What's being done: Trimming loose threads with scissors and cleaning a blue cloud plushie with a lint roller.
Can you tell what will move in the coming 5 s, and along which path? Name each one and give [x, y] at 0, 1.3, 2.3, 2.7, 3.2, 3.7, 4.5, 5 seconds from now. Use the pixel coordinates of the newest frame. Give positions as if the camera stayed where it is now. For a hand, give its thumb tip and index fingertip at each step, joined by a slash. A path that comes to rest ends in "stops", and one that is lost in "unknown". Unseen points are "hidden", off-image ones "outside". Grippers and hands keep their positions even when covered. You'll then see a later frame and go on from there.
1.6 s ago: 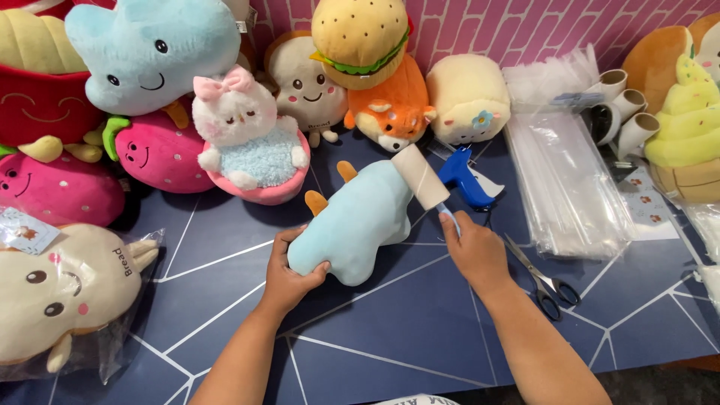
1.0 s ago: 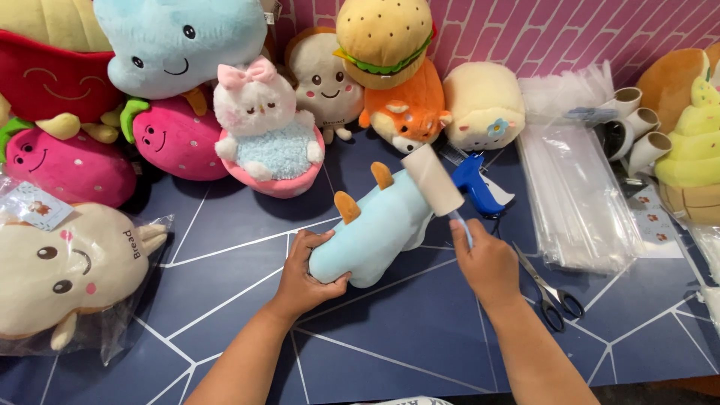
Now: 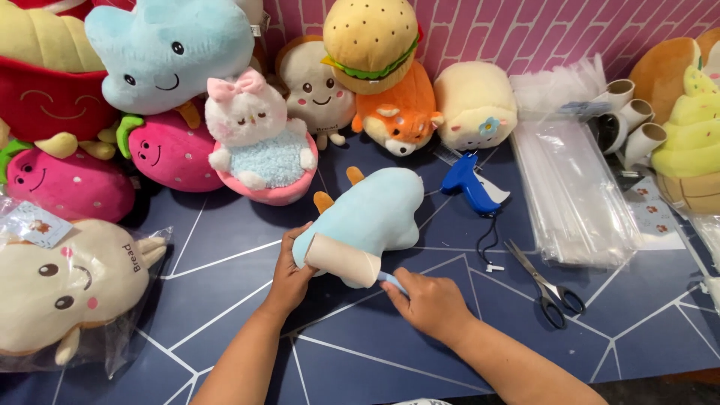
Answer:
small blue cloud plushie: [361, 223] [355, 221] [360, 219] [365, 224] [369, 227] [369, 229] [343, 231] [341, 232]
lint roller with blue handle: [354, 264] [372, 243] [377, 237] [409, 203] [433, 189] [437, 187] [413, 197] [404, 200]
left hand: [321, 260]/[309, 228] [312, 239]/[304, 229] [345, 275]/[314, 230] [350, 279]/[323, 240] [344, 278]/[330, 245] [308, 263]/[291, 215] [317, 257]/[304, 225] [313, 257]/[303, 222]
right hand: [388, 287]/[408, 293] [402, 265]/[419, 274] [402, 265]/[420, 268] [427, 237]/[444, 252] [447, 223]/[459, 242] [451, 211]/[449, 238] [430, 226]/[441, 243] [418, 228]/[435, 244]

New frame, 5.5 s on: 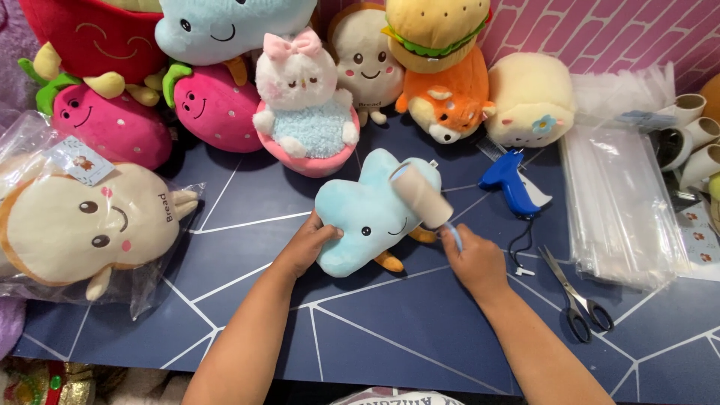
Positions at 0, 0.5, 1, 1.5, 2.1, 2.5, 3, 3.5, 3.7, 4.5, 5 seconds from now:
small blue cloud plushie: [375, 214] [372, 209] [372, 207] [371, 208] [370, 207] [376, 210] [386, 217] [392, 224] [393, 224] [390, 215] [392, 213]
lint roller with blue handle: [428, 204] [406, 226] [389, 243] [387, 245] [396, 235] [417, 217] [437, 201] [448, 196] [421, 216] [385, 248] [383, 250]
left hand: [342, 234]/[335, 197] [339, 233]/[331, 198] [339, 232]/[332, 197] [340, 230]/[333, 196] [342, 232]/[334, 196] [350, 239]/[339, 200] [355, 251]/[350, 205] [367, 266]/[366, 205] [366, 264]/[363, 204] [358, 253]/[352, 209] [362, 253]/[351, 203]
right hand: [440, 234]/[455, 247] [426, 248]/[445, 257] [414, 262]/[433, 268] [414, 264]/[434, 272] [421, 256]/[441, 264] [435, 245]/[453, 256] [450, 238]/[468, 253] [459, 232]/[475, 252] [440, 242]/[459, 253] [415, 266]/[434, 275] [414, 267]/[432, 272]

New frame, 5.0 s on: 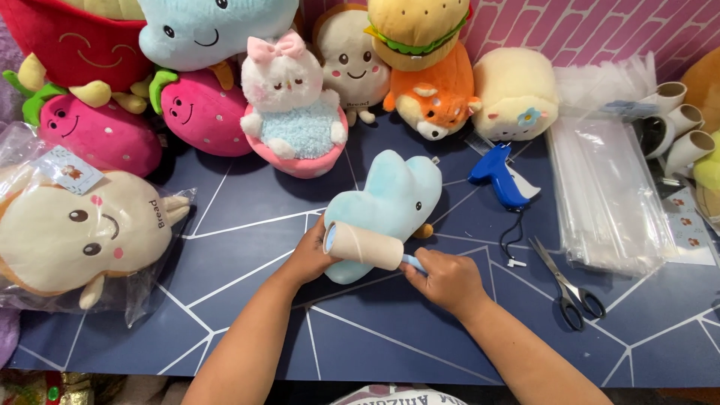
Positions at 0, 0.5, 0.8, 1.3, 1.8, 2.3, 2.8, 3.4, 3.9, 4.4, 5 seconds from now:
small blue cloud plushie: [381, 211] [379, 210] [373, 209] [370, 209] [370, 210] [373, 213] [369, 210] [367, 204] [363, 205] [362, 206] [370, 205]
lint roller with blue handle: [375, 249] [383, 236] [379, 251] [378, 256] [381, 240] [374, 246] [372, 251] [374, 248] [386, 226] [408, 207] [421, 199]
left hand: [354, 252]/[342, 203] [352, 244]/[340, 200] [343, 234]/[333, 197] [334, 227]/[329, 198] [338, 221]/[332, 199] [345, 219]/[330, 195] [332, 219]/[315, 193] [322, 214]/[310, 185] [319, 218]/[313, 191] [322, 218]/[315, 192] [342, 244]/[324, 189]
right hand: [405, 264]/[424, 269] [412, 254]/[428, 256] [408, 264]/[428, 268] [408, 262]/[430, 263] [408, 257]/[430, 261] [404, 266]/[427, 268] [402, 266]/[422, 269] [404, 262]/[425, 268] [411, 251]/[429, 258] [427, 235]/[443, 252] [438, 225]/[455, 245]

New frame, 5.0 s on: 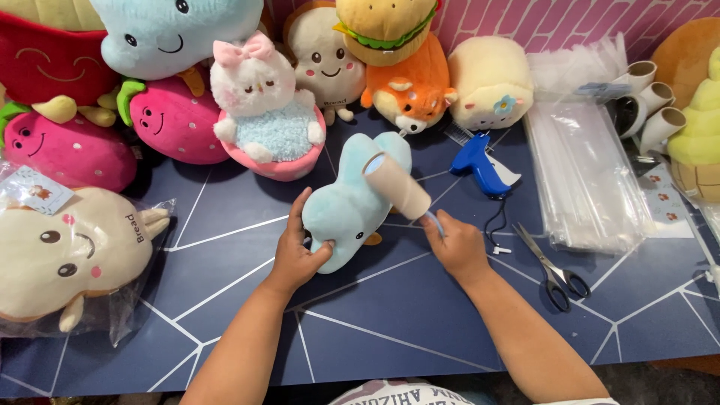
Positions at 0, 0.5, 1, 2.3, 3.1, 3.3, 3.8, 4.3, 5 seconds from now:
small blue cloud plushie: [353, 204] [380, 228] [367, 208] [362, 200] [369, 202] [368, 199] [370, 197] [372, 207] [365, 202]
lint roller with blue handle: [404, 195] [434, 174] [381, 223] [390, 204] [443, 168] [385, 212] [371, 226] [382, 219] [376, 241]
left hand: [328, 245]/[305, 191] [345, 255]/[346, 215] [331, 224]/[309, 216] [333, 228]/[310, 203] [352, 252]/[328, 207] [349, 248]/[324, 203] [349, 247]/[323, 201] [322, 219]/[317, 198] [311, 212]/[312, 198]
right hand: [423, 219]/[441, 237] [448, 200]/[464, 228] [410, 242]/[431, 252] [413, 233]/[429, 239] [449, 203]/[466, 225] [407, 241]/[426, 249] [397, 252]/[418, 256] [410, 241]/[429, 246] [409, 248]/[430, 250]

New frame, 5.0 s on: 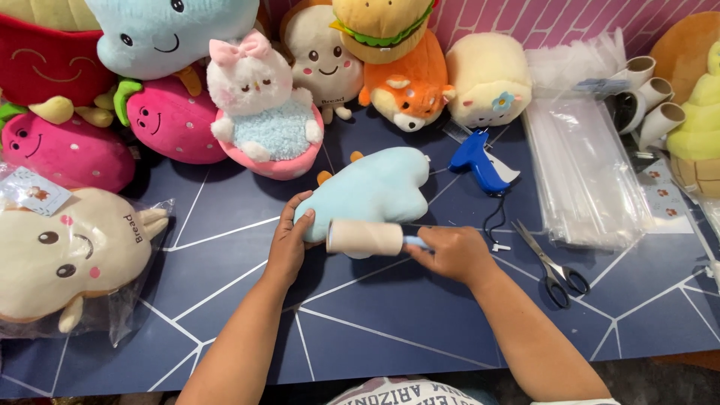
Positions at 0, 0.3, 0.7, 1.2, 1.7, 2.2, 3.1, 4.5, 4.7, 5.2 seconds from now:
small blue cloud plushie: [364, 200] [364, 205] [360, 202] [359, 203] [356, 201] [375, 213] [388, 232] [383, 229] [382, 219] [369, 204]
lint roller with blue handle: [376, 239] [412, 187] [409, 185] [417, 180] [398, 197] [457, 156] [480, 179] [422, 182] [424, 184] [434, 167]
left hand: [310, 211]/[311, 196] [314, 214]/[314, 199] [311, 215]/[311, 202] [308, 219]/[306, 209] [308, 220]/[306, 208] [314, 236]/[314, 222] [327, 282]/[312, 256] [341, 280]/[320, 258] [341, 272]/[332, 232] [346, 254]/[338, 218]
right hand: [408, 246]/[430, 248] [431, 215]/[450, 228] [427, 217]/[447, 229] [431, 211]/[449, 226] [418, 223]/[437, 235] [420, 222]/[443, 208] [423, 261]/[459, 227] [419, 229]/[446, 206] [410, 231]/[449, 201] [451, 210]/[450, 202]

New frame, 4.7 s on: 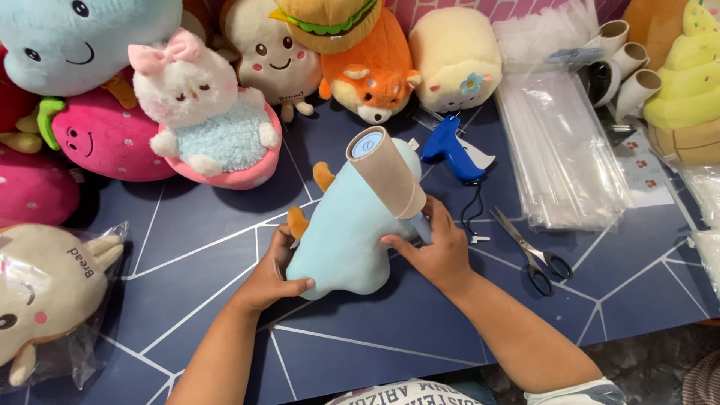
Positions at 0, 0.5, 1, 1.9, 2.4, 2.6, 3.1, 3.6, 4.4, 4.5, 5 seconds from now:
small blue cloud plushie: [352, 224] [337, 208] [334, 209] [315, 192] [317, 194] [321, 197] [323, 192] [341, 224] [354, 233] stops
lint roller with blue handle: [393, 182] [403, 162] [400, 159] [330, 250] [331, 244] [346, 219] [344, 228] [443, 145] [466, 165] [503, 169] [454, 202]
left hand: [314, 283]/[302, 241] [316, 265]/[307, 226] [311, 259]/[298, 213] [276, 239]/[276, 202] [277, 234]/[276, 203] [282, 241]/[279, 206] [288, 247]/[280, 208] [285, 276]/[292, 227] [293, 282]/[303, 232] [300, 273]/[308, 226] [304, 272]/[313, 225]
right hand: [382, 234]/[420, 198] [423, 208]/[422, 198] [421, 201]/[430, 213] [369, 262]/[380, 251] [369, 259]/[382, 255] [381, 241]/[395, 239] [379, 244]/[387, 237] [452, 189]/[439, 203] [463, 213]/[437, 217] [426, 237]/[447, 225] [393, 243]/[422, 237]

